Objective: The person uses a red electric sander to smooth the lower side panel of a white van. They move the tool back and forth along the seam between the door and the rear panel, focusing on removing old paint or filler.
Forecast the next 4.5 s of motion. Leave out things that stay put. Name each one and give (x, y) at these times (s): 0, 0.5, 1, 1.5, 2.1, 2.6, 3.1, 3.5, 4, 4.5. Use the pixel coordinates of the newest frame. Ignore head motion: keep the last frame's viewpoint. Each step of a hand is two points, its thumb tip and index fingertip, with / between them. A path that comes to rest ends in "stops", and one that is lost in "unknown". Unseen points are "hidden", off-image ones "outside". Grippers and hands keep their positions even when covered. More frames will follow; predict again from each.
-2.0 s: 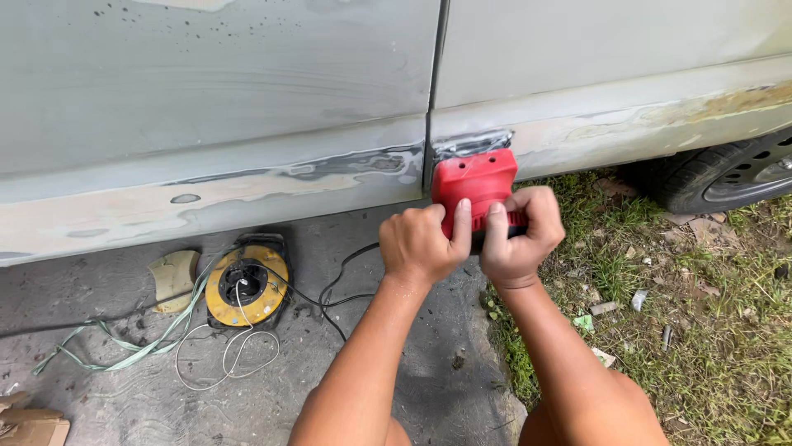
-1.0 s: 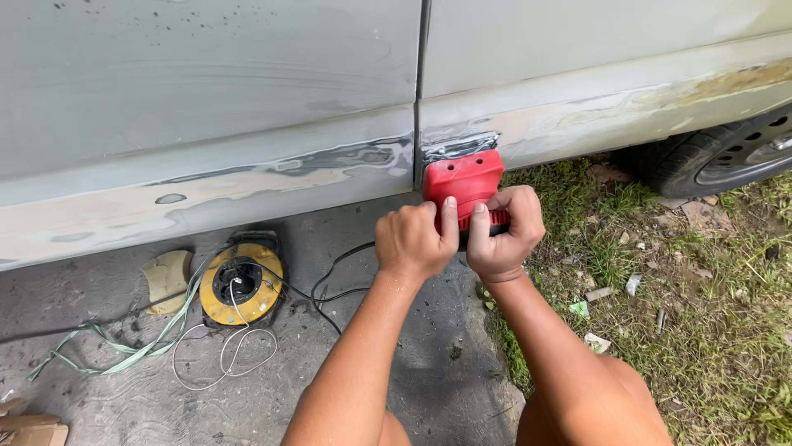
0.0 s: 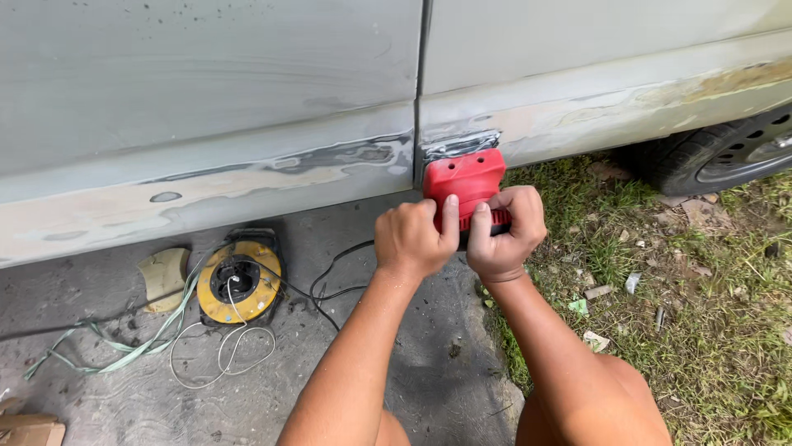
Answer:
red electric sander: (464, 187) (463, 191) (464, 189) (469, 187) (476, 188) (482, 184) (477, 187) (476, 180) (471, 181) (471, 185)
left hand: (453, 201)/(432, 230) (453, 206)/(432, 234) (454, 206)/(432, 233) (460, 204)/(437, 233) (472, 204)/(447, 229) (477, 199)/(453, 225) (470, 200)/(446, 227) (464, 189)/(446, 221) (462, 193)/(442, 226) (463, 202)/(442, 229)
right hand: (487, 203)/(489, 214) (484, 210)/(487, 220) (483, 208)/(487, 218) (491, 211)/(493, 217) (506, 205)/(505, 214) (516, 200)/(511, 208) (507, 204)/(505, 212) (515, 196)/(509, 204) (505, 197)/(503, 207) (498, 204)/(497, 212)

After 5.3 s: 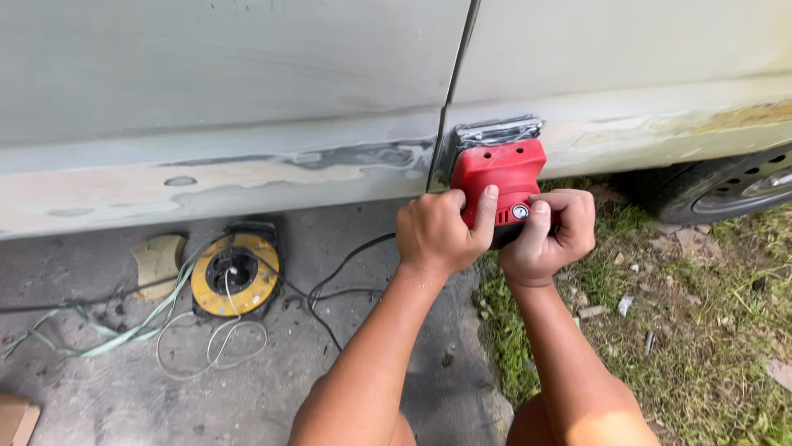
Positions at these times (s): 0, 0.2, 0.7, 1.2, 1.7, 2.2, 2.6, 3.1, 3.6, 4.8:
red electric sander: (497, 180) (490, 194) (486, 188) (487, 194) (491, 183) (499, 175) (498, 179) (501, 180) (493, 187) (491, 187)
left hand: (491, 192)/(460, 226) (486, 208)/(455, 233) (482, 207)/(450, 230) (482, 205)/(451, 233) (486, 194)/(456, 228) (489, 189)/(458, 226) (486, 188)/(456, 225) (482, 195)/(457, 227) stops
right hand: (539, 203)/(529, 208) (515, 212)/(514, 221) (513, 207)/(510, 216) (517, 208)/(510, 218) (531, 197)/(523, 208) (538, 193)/(532, 203) (532, 196)/(527, 209) (529, 203)/(523, 212) (513, 210)/(511, 218) (514, 209)/(508, 215)

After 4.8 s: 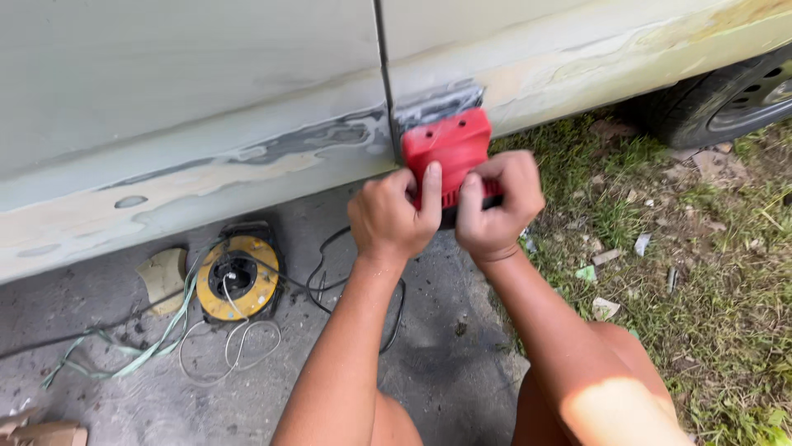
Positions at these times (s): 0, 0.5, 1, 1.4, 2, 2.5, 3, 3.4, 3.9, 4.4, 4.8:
red electric sander: (447, 151) (443, 155) (448, 148) (447, 151) (456, 149) (463, 151) (466, 147) (463, 144) (454, 143) (445, 139) (454, 134)
left hand: (435, 169)/(412, 205) (435, 173)/(413, 207) (436, 163)/(416, 207) (441, 169)/(416, 205) (435, 167)/(421, 206) (443, 168)/(423, 207) (440, 164)/(422, 207) (437, 167)/(420, 204) (428, 158)/(411, 204) (422, 148)/(410, 198) (420, 147)/(409, 204)
right hand: (475, 172)/(471, 180) (469, 172)/(470, 180) (487, 161)/(482, 174) (482, 168)/(477, 180) (491, 173)/(483, 181) (491, 173)/(486, 181) (494, 164)/(492, 176) (495, 169)/(497, 184) (489, 160)/(486, 174) (489, 153)/(480, 167) (497, 150)/(488, 165)

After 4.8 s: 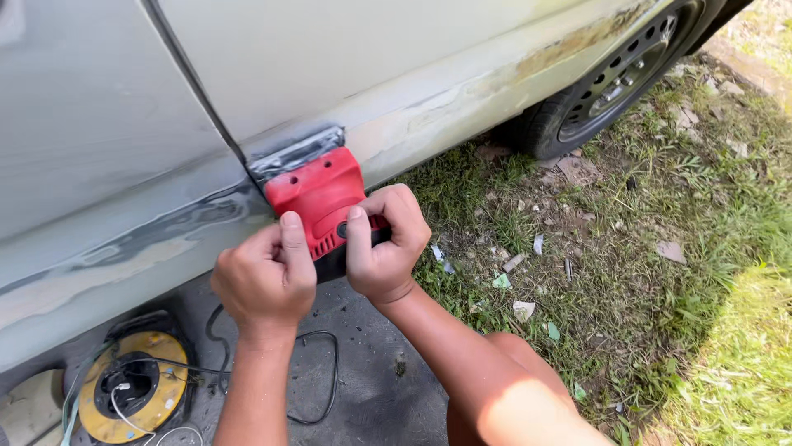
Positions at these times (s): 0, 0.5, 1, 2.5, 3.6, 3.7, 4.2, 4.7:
red electric sander: (317, 198) (315, 206) (316, 214) (312, 204) (316, 217) (312, 213) (308, 212) (316, 221)
left hand: (288, 215)/(289, 272) (293, 222)/(291, 274) (301, 229)/(296, 273) (288, 219)/(289, 271) (304, 230)/(296, 269) (297, 225)/(293, 269) (291, 225)/(292, 267) (301, 232)/(297, 271)
right hand: (359, 207)/(356, 221) (351, 224)/(350, 236) (344, 231)/(344, 240) (356, 210)/(352, 224) (350, 223)/(351, 235) (356, 215)/(356, 228) (350, 222)/(348, 233) (346, 231)/(348, 241)

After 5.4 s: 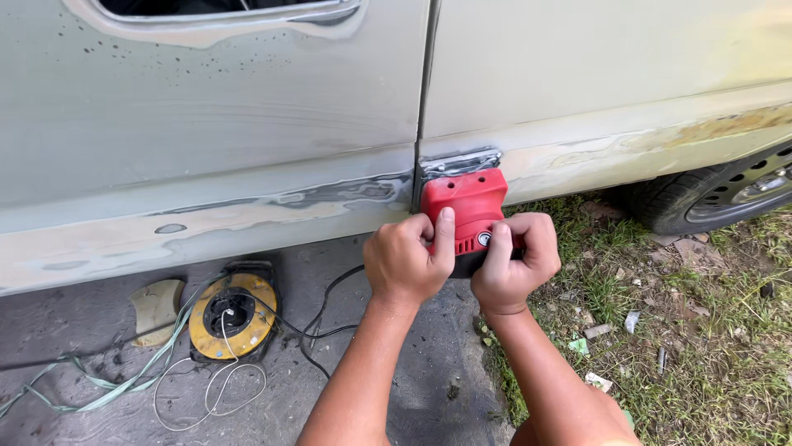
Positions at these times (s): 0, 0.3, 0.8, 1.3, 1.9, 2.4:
red electric sander: (464, 209) (481, 214) (478, 207) (497, 205) (480, 204) (471, 196)
left hand: (447, 214)/(429, 250) (475, 221)/(454, 251) (504, 285)/(443, 255) (518, 260)/(466, 259) (502, 256)/(446, 256) (488, 250)/(438, 252)
right hand: (502, 225)/(495, 237) (523, 226)/(516, 237) (537, 222)/(529, 227) (544, 214)/(541, 225) (541, 216)/(534, 225) (547, 219)/(530, 217)

